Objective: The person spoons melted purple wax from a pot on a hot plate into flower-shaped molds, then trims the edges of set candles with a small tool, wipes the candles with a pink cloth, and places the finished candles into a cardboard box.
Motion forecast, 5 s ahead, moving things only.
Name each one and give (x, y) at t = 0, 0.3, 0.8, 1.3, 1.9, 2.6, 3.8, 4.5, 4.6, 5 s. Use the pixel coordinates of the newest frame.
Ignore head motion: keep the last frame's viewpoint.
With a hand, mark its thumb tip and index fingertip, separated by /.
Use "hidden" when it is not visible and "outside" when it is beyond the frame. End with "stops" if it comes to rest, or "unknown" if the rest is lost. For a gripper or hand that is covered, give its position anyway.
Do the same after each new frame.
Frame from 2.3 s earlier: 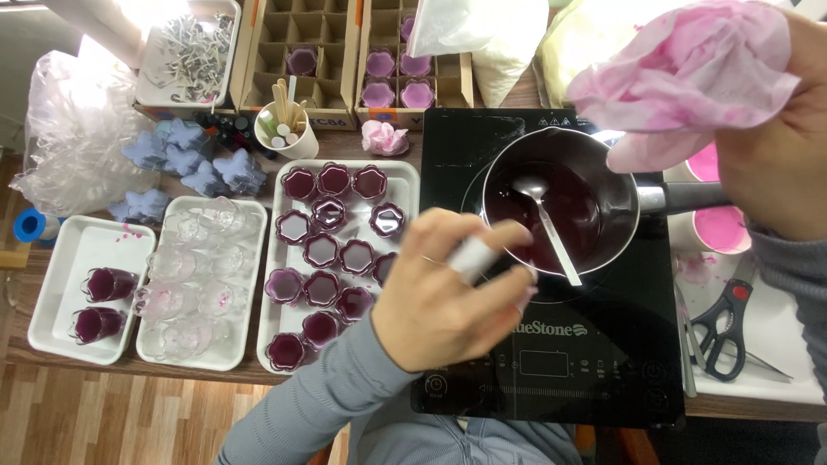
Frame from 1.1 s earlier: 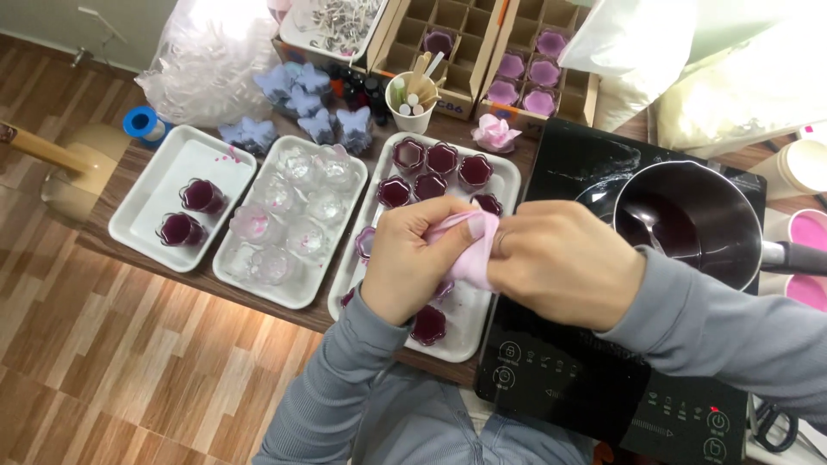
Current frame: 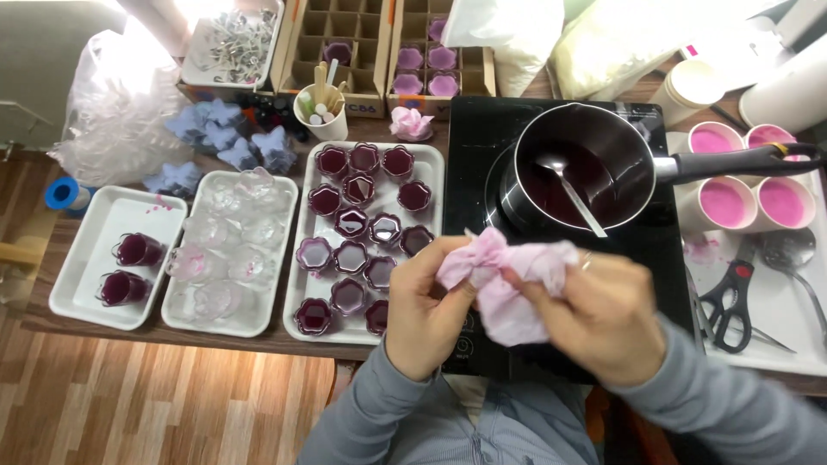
crumpled pink cloth: (509, 282) (516, 300) (514, 284) (465, 262) (549, 318) (597, 333) (504, 253) (565, 306) (604, 302) (681, 263)
left hand: (488, 271)/(490, 248) (498, 265)/(491, 276) (484, 272)/(488, 255) (460, 264)/(448, 260) (547, 335)/(543, 271) (556, 334)/(542, 300) (448, 314)/(444, 301) (471, 310)/(468, 296) (472, 308)/(468, 294) (477, 303)/(473, 288)
right hand: (516, 282)/(522, 267) (513, 310)/(513, 296) (516, 289)/(516, 274) (531, 304)/(547, 279) (570, 324)/(576, 310) (650, 341)/(646, 318) (501, 302)/(494, 250) (573, 336)/(560, 312) (632, 322)/(620, 302) (714, 263)/(709, 246)

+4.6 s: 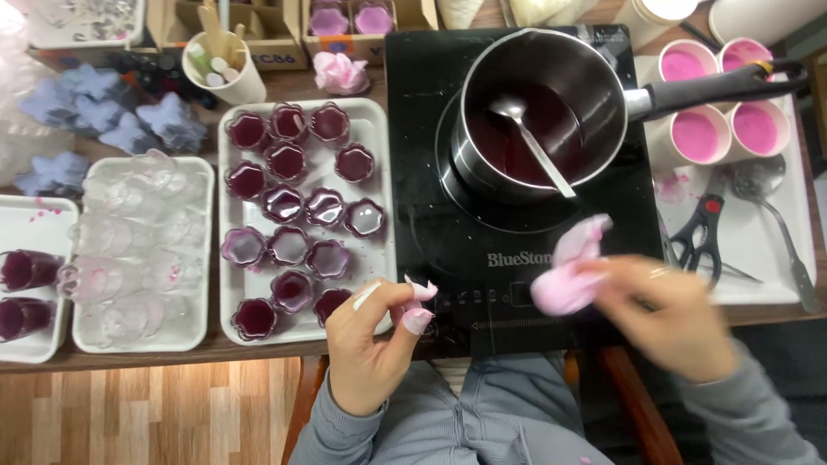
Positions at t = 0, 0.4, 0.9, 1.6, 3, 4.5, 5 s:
crumpled pink cloth: (571, 269) (648, 218) (514, 244) (464, 228) (426, 91) (581, 234) (598, 240)
left hand: (427, 305)/(422, 290) (432, 299)/(427, 282) (424, 286)/(419, 271) (456, 277)/(458, 235) (418, 91)/(419, 81) (587, 274)/(588, 272) (579, 286)/(581, 275)
right hand: (601, 288)/(588, 267) (683, 215)/(677, 197) (519, 270)/(516, 231) (487, 273)/(474, 244) (473, 341)/(457, 308) (643, 253)/(643, 229) (599, 276)/(598, 237)

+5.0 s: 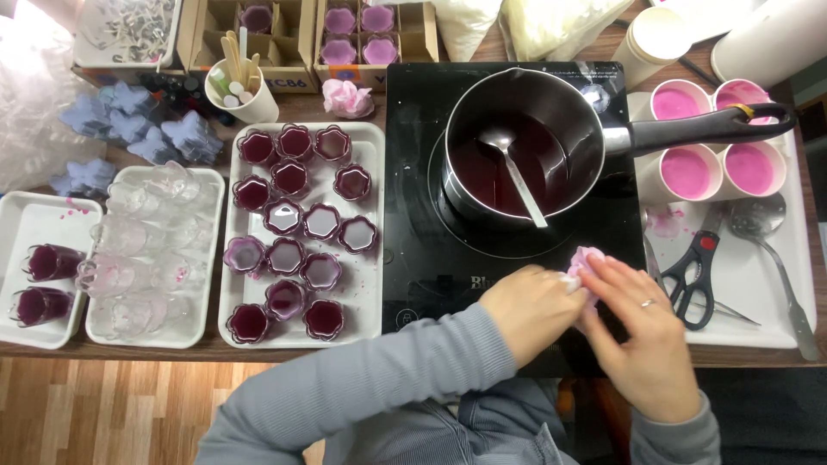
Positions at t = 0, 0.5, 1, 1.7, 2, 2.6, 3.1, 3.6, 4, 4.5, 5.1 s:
crumpled pink cloth: (585, 271) (588, 232) (461, 275) (430, 250) (432, 171) (426, 126) (399, 108) (432, 96) (427, 178) (441, 288) (438, 298)
left hand: (565, 315)/(568, 305) (538, 322)/(564, 285) (450, 315)/(456, 287) (435, 281)/(435, 253) (431, 190)/(433, 186) (415, 108)/(413, 111) (398, 104)/(394, 124) (419, 80)/(416, 76) (427, 173)/(416, 161) (426, 267)/(422, 265) (433, 314)/(432, 268)
right hand: (583, 307)/(584, 268) (606, 236)/(591, 208) (481, 296)/(458, 271) (456, 320)/(456, 300) (475, 327)/(472, 309) (484, 327)/(480, 310) (483, 329)/(479, 314) (455, 337)/(451, 322) (443, 313)/(440, 291) (430, 310)/(430, 268) (442, 318)/(435, 279)

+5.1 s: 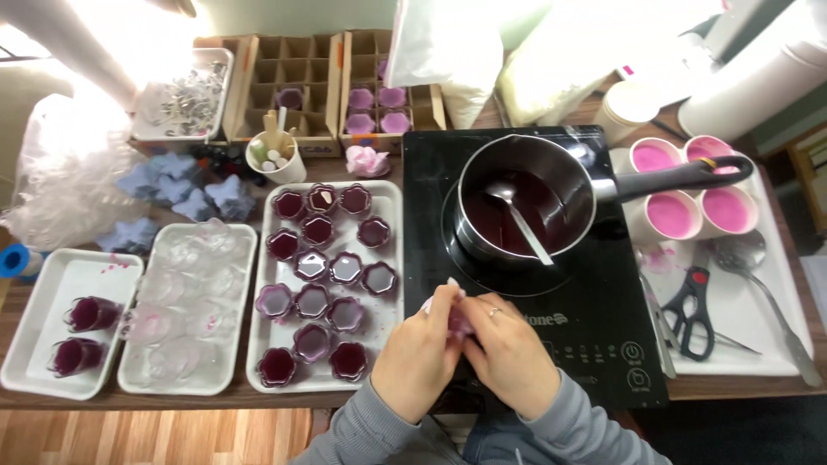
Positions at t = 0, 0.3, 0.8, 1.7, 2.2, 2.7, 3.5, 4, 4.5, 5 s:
crumpled pink cloth: (459, 318) (522, 298) (609, 309) (446, 327) (397, 246) (364, 155) (381, 164) (375, 165) (369, 157) (380, 160)
left hand: (455, 333)/(455, 288) (514, 338)/(508, 310) (508, 325)/(497, 300) (424, 331)/(415, 308) (399, 342)/(390, 302) (336, 308)/(325, 272) (290, 261)/(293, 232) (299, 248)/(304, 219) (298, 262)/(300, 232) (297, 281)/(291, 254)
right hand: (462, 338)/(455, 301) (539, 319)/(533, 302) (625, 319)/(617, 292) (467, 349)/(451, 328) (406, 275)/(391, 235) (370, 156)/(370, 140) (394, 155)/(399, 153) (386, 157)/(389, 158) (380, 165)/(379, 163) (364, 305)/(348, 278)

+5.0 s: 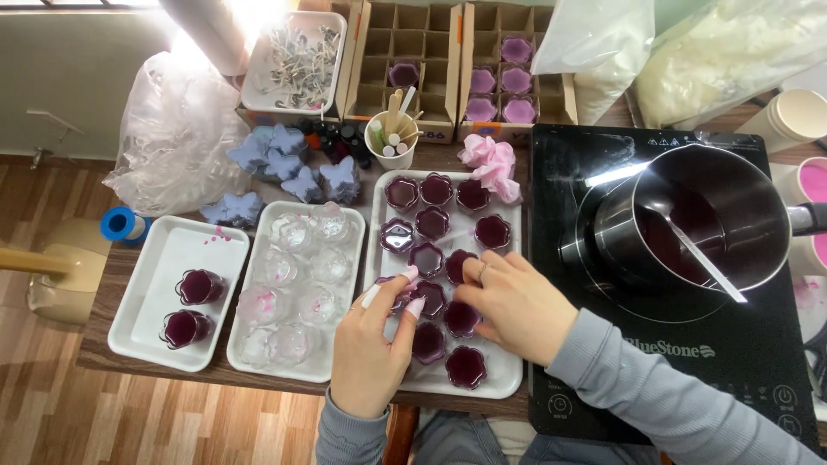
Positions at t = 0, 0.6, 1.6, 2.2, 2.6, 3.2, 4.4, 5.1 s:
purple candle in flower-shaped glass: (461, 318) (467, 318) (483, 322) (483, 330) (493, 307) (451, 108) (431, 108) (432, 110)
left hand: (418, 304)/(411, 273) (415, 304)/(405, 277) (416, 304)/(406, 277) (427, 306)/(417, 275) (432, 301)/(427, 264) (405, 184)/(402, 145) (399, 148)/(393, 77) (402, 155)/(384, 83)
right hand: (477, 328)/(461, 299) (484, 338)/(458, 294) (509, 335)/(476, 299) (505, 342)/(473, 304) (508, 335)/(477, 273) (461, 143)/(472, 85) (435, 133)/(446, 101) (462, 110)/(453, 108)

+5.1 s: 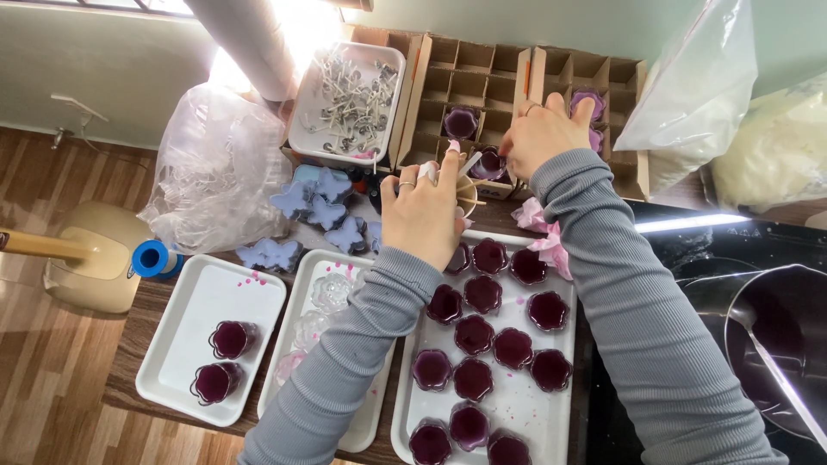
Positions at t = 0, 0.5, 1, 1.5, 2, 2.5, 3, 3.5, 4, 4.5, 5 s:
purple candle in flower-shaped glass: (432, 368) (432, 368) (432, 368) (432, 368) (432, 368) (432, 368) (432, 368) (431, 365) (432, 367) (450, 363) (514, 233)
left hand: (457, 223)/(448, 148) (463, 225)/(453, 154) (471, 222)/(459, 164) (469, 258)/(467, 229) (456, 416)/(453, 375) (423, 464)/(420, 426) (414, 438)/(405, 405) (405, 427)/(395, 391) (409, 421)/(394, 388) (419, 418)/(403, 382) (451, 327)/(436, 283)
right hand: (521, 168)/(510, 164) (527, 159)/(511, 150) (520, 155)/(508, 154) (494, 251)/(482, 229) (520, 435)/(510, 410) outside/(483, 444) (451, 435)/(445, 395) (443, 403)/(443, 355) (442, 401)/(431, 357) (452, 402)/(452, 354) (505, 273)/(524, 226)

